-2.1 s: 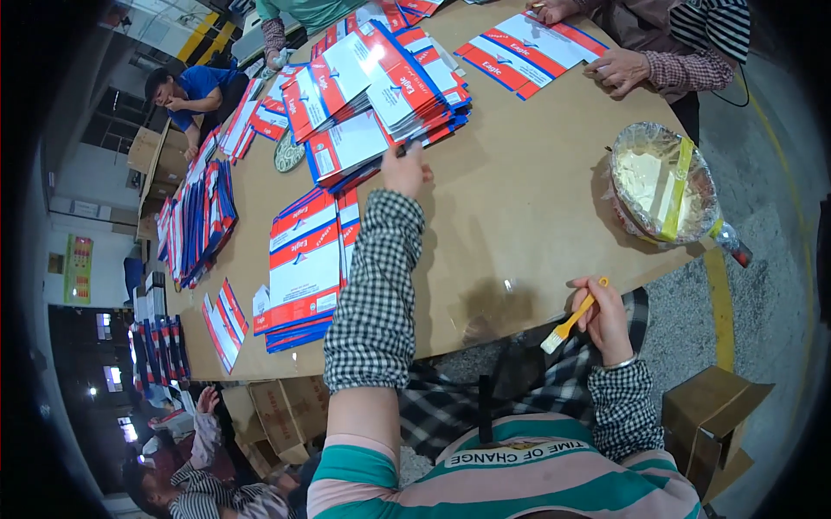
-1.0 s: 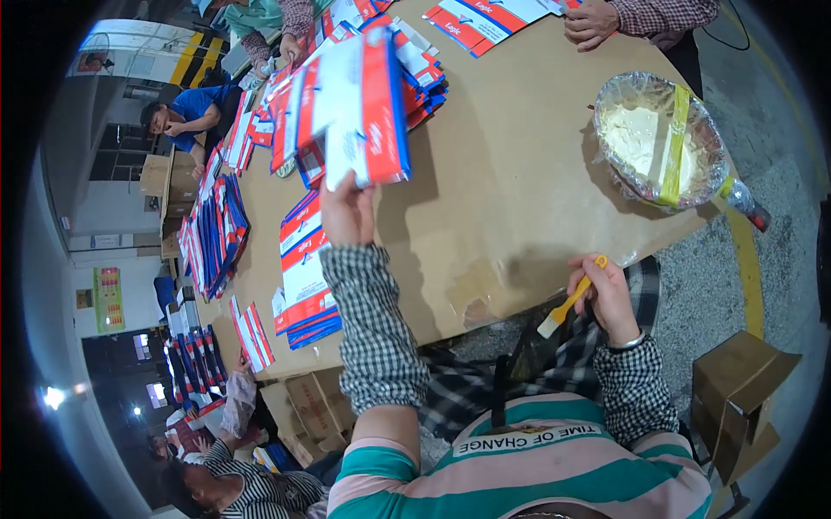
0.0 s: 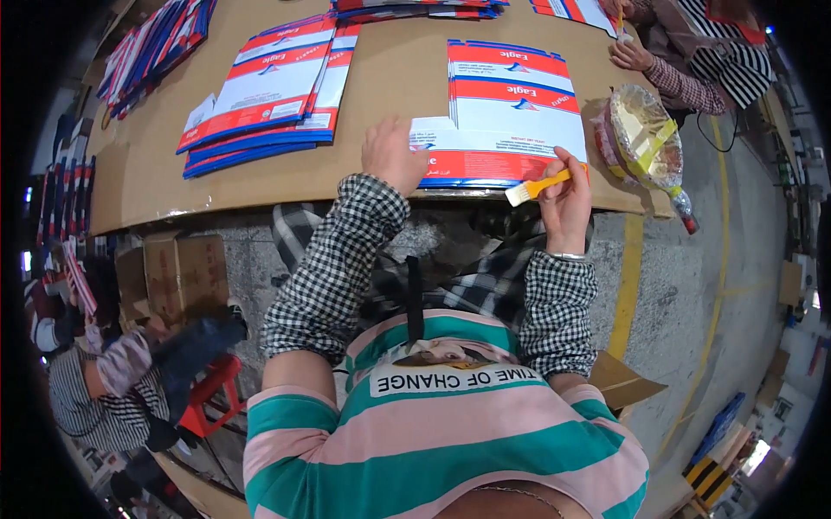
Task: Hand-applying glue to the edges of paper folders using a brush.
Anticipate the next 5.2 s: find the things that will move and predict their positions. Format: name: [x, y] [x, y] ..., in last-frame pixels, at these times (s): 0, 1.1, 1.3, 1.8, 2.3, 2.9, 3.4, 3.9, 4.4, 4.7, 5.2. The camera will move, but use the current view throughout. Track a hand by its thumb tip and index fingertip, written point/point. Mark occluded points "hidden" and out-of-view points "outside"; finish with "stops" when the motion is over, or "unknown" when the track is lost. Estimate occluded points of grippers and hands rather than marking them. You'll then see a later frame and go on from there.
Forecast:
yellow glue brush: [545, 183] [535, 166] [534, 165] [535, 165] [544, 164] [635, 112] [648, 116] [608, 124] [489, 133] stops
left hand: [418, 147]/[405, 118] [436, 185]/[419, 123] [435, 182]/[420, 119] [433, 162]/[421, 117] [428, 126]/[418, 135] [405, 134]/[406, 138] [409, 132]/[409, 136] [412, 132]/[410, 137] [411, 142]/[413, 140] stops
right hand: [573, 158]/[553, 147] [564, 149]/[546, 142] [564, 148]/[545, 141] [566, 150]/[547, 143] [578, 152]/[561, 142] [645, 102]/[641, 105] [658, 108]/[653, 108] [643, 121]/[630, 110] [520, 117]/[507, 114] stops

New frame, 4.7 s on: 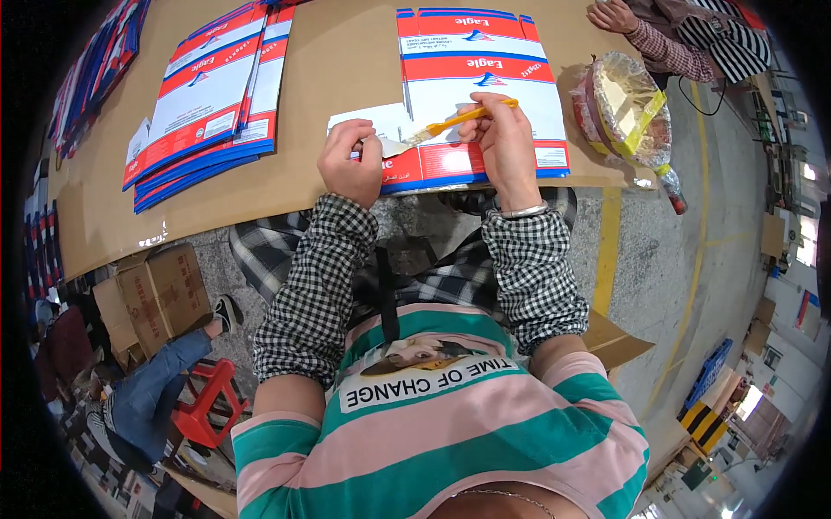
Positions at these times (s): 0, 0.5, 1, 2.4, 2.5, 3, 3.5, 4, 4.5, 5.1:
yellow glue brush: [461, 119] [463, 118] [461, 118] [605, 83] [691, 97] [471, 183] [460, 188] [480, 185] [762, 152] [484, 181]
right hand: [492, 97]/[476, 95] [491, 101]/[475, 98] [485, 99]/[473, 101] [669, 90]/[670, 54] [769, 150]/[771, 96] [492, 146]/[476, 125] [472, 158]/[455, 150] [493, 153]/[474, 143] unknown

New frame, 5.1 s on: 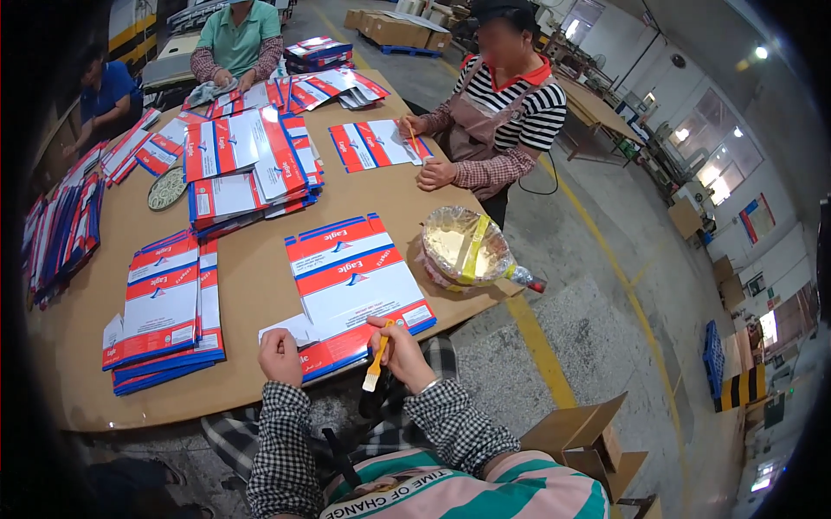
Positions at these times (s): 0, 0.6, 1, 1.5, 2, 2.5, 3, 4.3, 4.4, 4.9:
yellow glue brush: [380, 354] [378, 361] [368, 357] [373, 342] [370, 337] stops
right hand: [384, 327]/[369, 320] [380, 334]/[362, 327] [376, 327]/[359, 323] [380, 315]/[363, 308] stops

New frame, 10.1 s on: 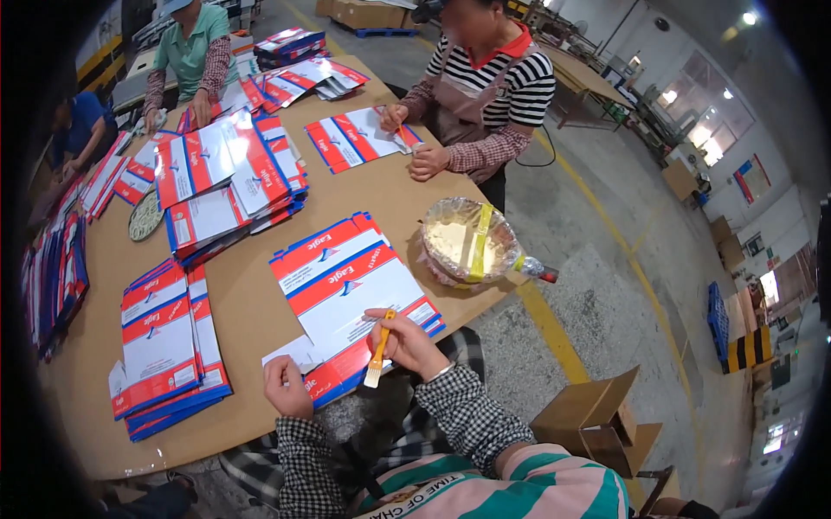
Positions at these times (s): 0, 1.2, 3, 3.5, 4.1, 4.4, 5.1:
yellow glue brush: [380, 348] [370, 347] [343, 335] [343, 337] [345, 332] [342, 323] [254, 140]
right hand: [384, 320]/[367, 314] [376, 318]/[359, 316] [352, 314]/[352, 316] [349, 316]/[350, 320] [349, 313]/[350, 319] [345, 307]/[346, 314] [255, 104]/[269, 78]

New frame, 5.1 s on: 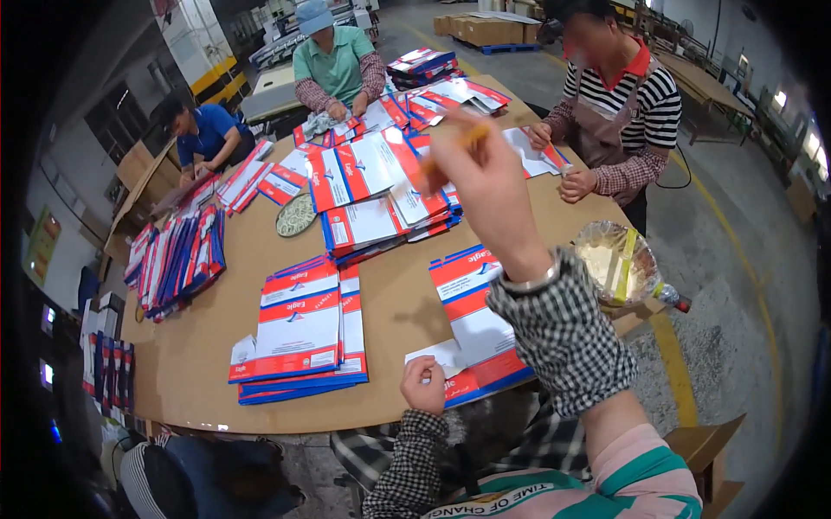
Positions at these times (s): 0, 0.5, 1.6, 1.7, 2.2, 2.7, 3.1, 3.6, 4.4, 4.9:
yellow glue brush: [441, 162] [511, 329] [518, 327] [516, 330] [498, 328] [490, 338] [489, 338] [487, 335] [480, 335] [494, 343]
right hand: [444, 132]/[447, 107] [526, 310]/[518, 301] [537, 314]/[527, 312] [538, 313]/[526, 318] [514, 306]/[505, 313] [501, 316]/[495, 324] [496, 320]/[492, 327] [492, 320]/[489, 327] [484, 321]/[482, 327] [502, 323]/[497, 332]

